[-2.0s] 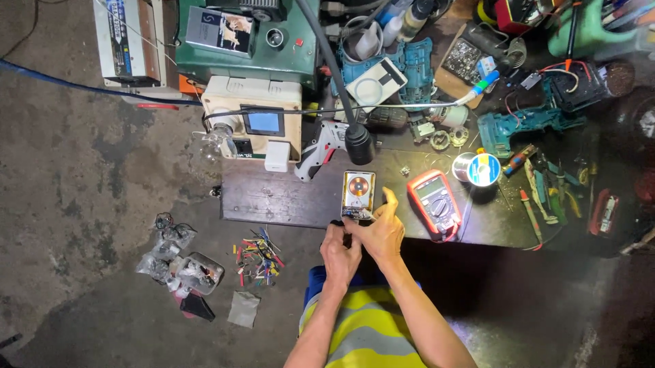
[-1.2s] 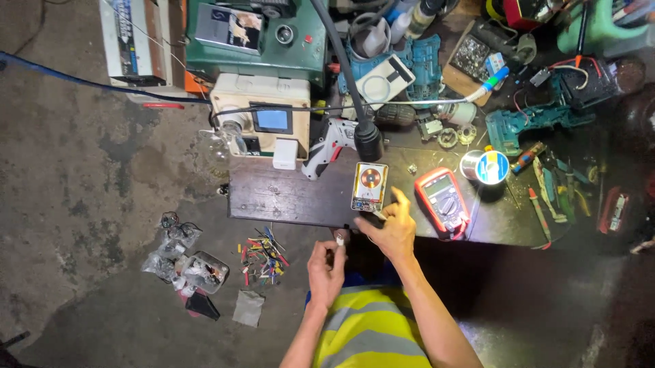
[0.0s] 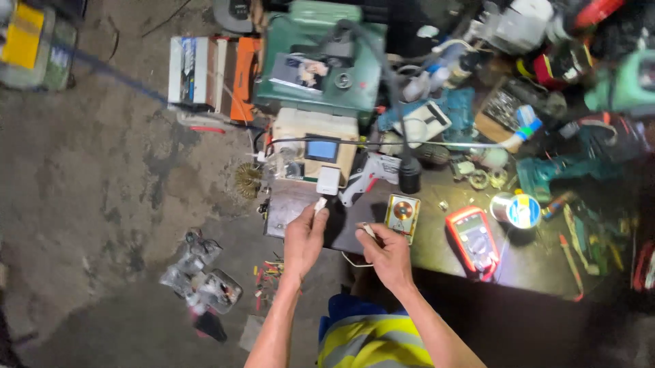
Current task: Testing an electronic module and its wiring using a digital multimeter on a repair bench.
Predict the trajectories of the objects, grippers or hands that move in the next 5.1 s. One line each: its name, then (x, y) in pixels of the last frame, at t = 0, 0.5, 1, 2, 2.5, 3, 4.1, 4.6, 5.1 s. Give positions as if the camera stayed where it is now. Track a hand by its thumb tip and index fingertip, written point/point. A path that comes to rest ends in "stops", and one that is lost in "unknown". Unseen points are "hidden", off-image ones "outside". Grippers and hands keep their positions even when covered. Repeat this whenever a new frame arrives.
open electronic module with copper coil: (401, 218) (401, 218) (401, 218) (401, 218) (401, 218) (401, 218) (403, 227) (403, 232) (404, 233)
white USB cable: (348, 261) (325, 267) (317, 287) (393, 287) (403, 287) (406, 282) (410, 287) (414, 295) (416, 295)
left hand: (324, 212)/(326, 206) (319, 203)/(313, 202) (316, 228)/(314, 216) (325, 191)/(333, 204) (328, 191)/(335, 201) (332, 183)/(336, 190) (406, 255)/(385, 201) (409, 263)/(379, 213) (410, 265)/(381, 220)
right hand: (359, 233)/(356, 230) (372, 220)/(371, 211) (363, 247)/(361, 241) (426, 274)/(411, 263) (443, 281)/(427, 271) (446, 272)/(427, 279) (428, 263)/(430, 255) (432, 264)/(431, 258) (438, 260)/(437, 255)

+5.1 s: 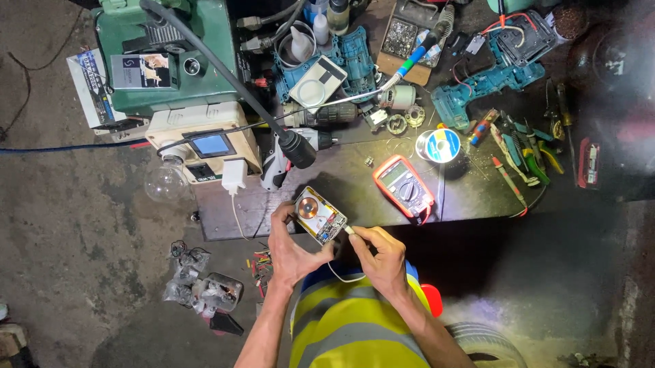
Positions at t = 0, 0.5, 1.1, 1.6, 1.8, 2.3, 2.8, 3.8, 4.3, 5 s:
open electronic module with copper coil: (319, 215) (320, 215) (324, 214) (331, 202) (333, 200) stops
white USB cable: (336, 275) (339, 276) (335, 277) (332, 262) (330, 259) (331, 256) (333, 260) stops
left hand: (333, 244)/(293, 209) (334, 242)/(297, 211) (337, 239)/(303, 215) (337, 228)/(315, 203) (339, 225)/(323, 193) (338, 222)/(325, 195) (329, 220)/(318, 188) (333, 225)/(320, 188) (334, 236)/(321, 193) (330, 227)/(325, 214)
right hand: (352, 234)/(351, 229) (350, 235)/(349, 230) (353, 234)/(352, 231) (352, 223)/(357, 219) (354, 218)/(357, 220) (352, 216)/(354, 221) (355, 216)/(356, 209) (343, 216)/(357, 207) stops

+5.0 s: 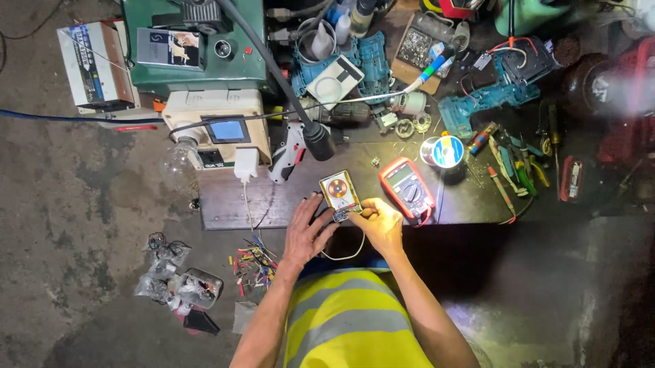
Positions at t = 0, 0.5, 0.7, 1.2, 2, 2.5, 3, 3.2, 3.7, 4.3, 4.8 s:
left hand: (338, 225)/(334, 211) (340, 223)/(337, 197) (339, 224)/(336, 197) (337, 225)/(334, 194) (337, 226)/(327, 190) (337, 224)/(337, 208) (338, 223)/(341, 207) stops
right hand: (351, 216)/(361, 207) (353, 218)/(361, 208) (351, 204)/(362, 201) (343, 191)/(358, 205) (357, 211)/(362, 199) (350, 202)/(358, 203) (346, 201)/(358, 206) stops

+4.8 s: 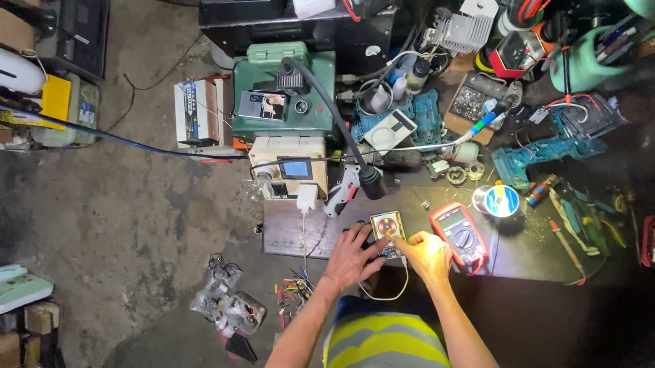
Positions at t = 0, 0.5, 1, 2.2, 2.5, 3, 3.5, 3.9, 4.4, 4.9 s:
left hand: (385, 258)/(388, 240) (383, 257)/(386, 240) (385, 255)/(385, 229) (368, 269)/(361, 250) (360, 270)/(355, 258) (385, 266)/(373, 217) stops
right hand: (391, 240)/(406, 248) (393, 239)/(407, 246) (396, 242)/(407, 247) (421, 275)/(420, 268) (417, 270)/(416, 268) (400, 267)/(414, 268) (405, 266)/(412, 269) (404, 266)/(413, 271) (403, 264)/(413, 269) (410, 272)/(417, 272)

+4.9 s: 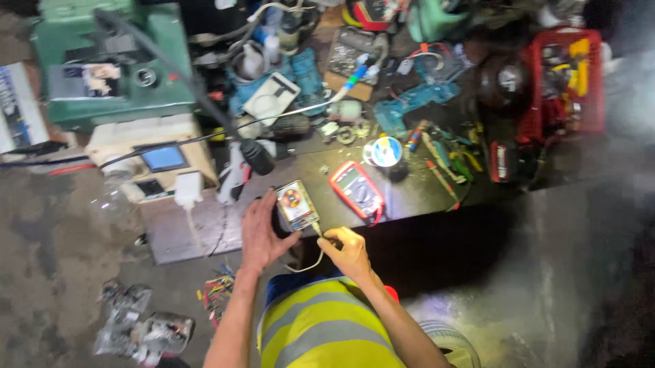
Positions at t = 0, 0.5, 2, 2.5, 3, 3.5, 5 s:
red-tipped multimeter probe with red lead: (442, 181) (442, 181) (301, 266) (359, 249) (331, 257) (351, 229) (338, 225)
dark multimeter probe with black lead: hidden hidden hidden (342, 292) (332, 305) (264, 261) (269, 250)
left hand: (299, 237)/(276, 194) (387, 244)/(383, 238) (313, 268)/(311, 252) (343, 277)/(346, 263) (319, 284)/(329, 262) (273, 253)/(274, 243) (281, 239)/(282, 235)
right hand: (319, 240)/(326, 239) (441, 215)/(442, 214) (493, 161)/(492, 159) (363, 275)/(347, 254) (329, 284)/(317, 288) (342, 230)/(339, 222) (322, 223)/(318, 219)

